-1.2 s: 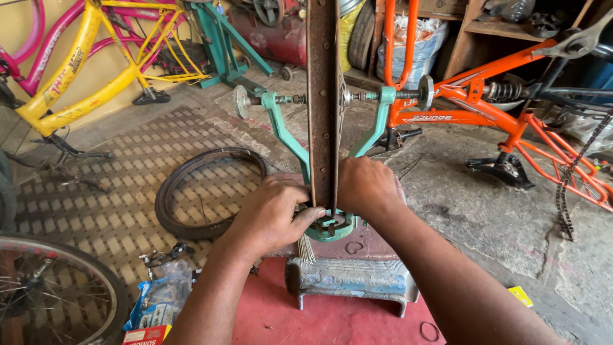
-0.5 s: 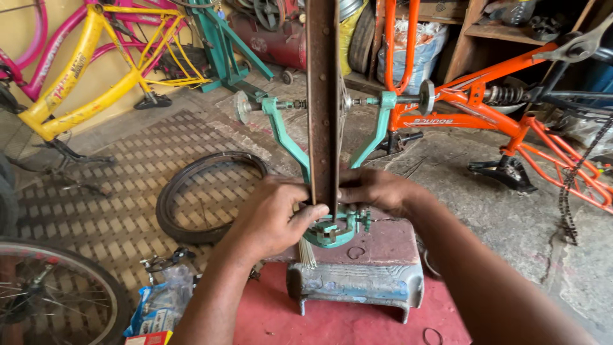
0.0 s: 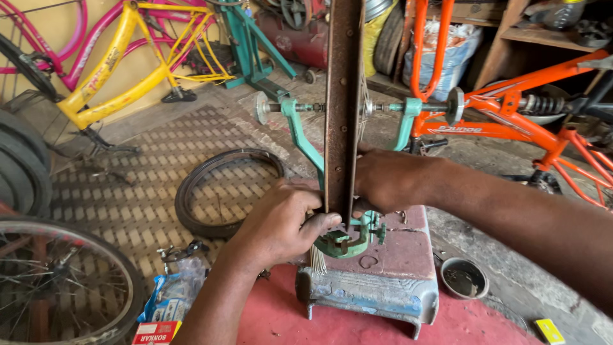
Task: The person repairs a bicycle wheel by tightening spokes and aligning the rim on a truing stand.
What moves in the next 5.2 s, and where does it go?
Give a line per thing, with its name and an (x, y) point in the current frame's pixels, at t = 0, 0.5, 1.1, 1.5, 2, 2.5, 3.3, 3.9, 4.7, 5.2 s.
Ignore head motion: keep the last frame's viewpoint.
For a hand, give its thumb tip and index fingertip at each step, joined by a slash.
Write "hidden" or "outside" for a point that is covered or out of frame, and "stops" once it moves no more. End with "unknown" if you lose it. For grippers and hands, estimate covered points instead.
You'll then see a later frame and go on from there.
rusty spoked bicycle wheel: (344, 106) (341, 104) (336, 104) (335, 106) (341, 108) (335, 104) (348, 107) (356, 105) (328, 109) (342, 108)
round metal spoke wrench: hidden (353, 199) hidden hidden hidden hidden hidden hidden (369, 159) (403, 188)
left hand: (339, 222)/(334, 217) (338, 199)/(323, 202) (330, 195)/(309, 201) (333, 204)/(313, 216) (336, 219)/(327, 213) (333, 215)/(319, 216) (324, 235)/(326, 216) (331, 206)/(330, 210) (292, 127)/(301, 154) (312, 205)/(308, 193)
right hand: (356, 216)/(338, 206) (356, 199)/(346, 173) (343, 196)/(334, 189) (349, 202)/(349, 188) (356, 209)/(331, 202) (342, 206)/(328, 189) (333, 203)/(338, 199) (339, 203)/(335, 194) (372, 163)/(375, 165) (405, 188)/(409, 195)

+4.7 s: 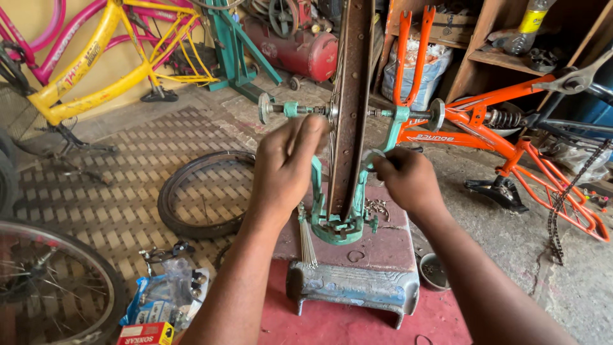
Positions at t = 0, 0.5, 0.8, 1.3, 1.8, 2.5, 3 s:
round metal spoke wrench: (373, 159) (402, 185) (399, 201) (398, 210) stops
left hand: (319, 126)/(322, 151) (329, 198)/(325, 188) (313, 196)/(312, 190) (339, 192)/(336, 192) (344, 180)/(340, 167) (326, 214)/(330, 204) (336, 213)/(333, 199)
right hand: (376, 162)/(377, 165) (406, 185)/(407, 192) (399, 199)/(394, 203) (398, 207)/(394, 215) (402, 202)/(397, 210) (402, 206)/(397, 217) (401, 207)/(396, 215)

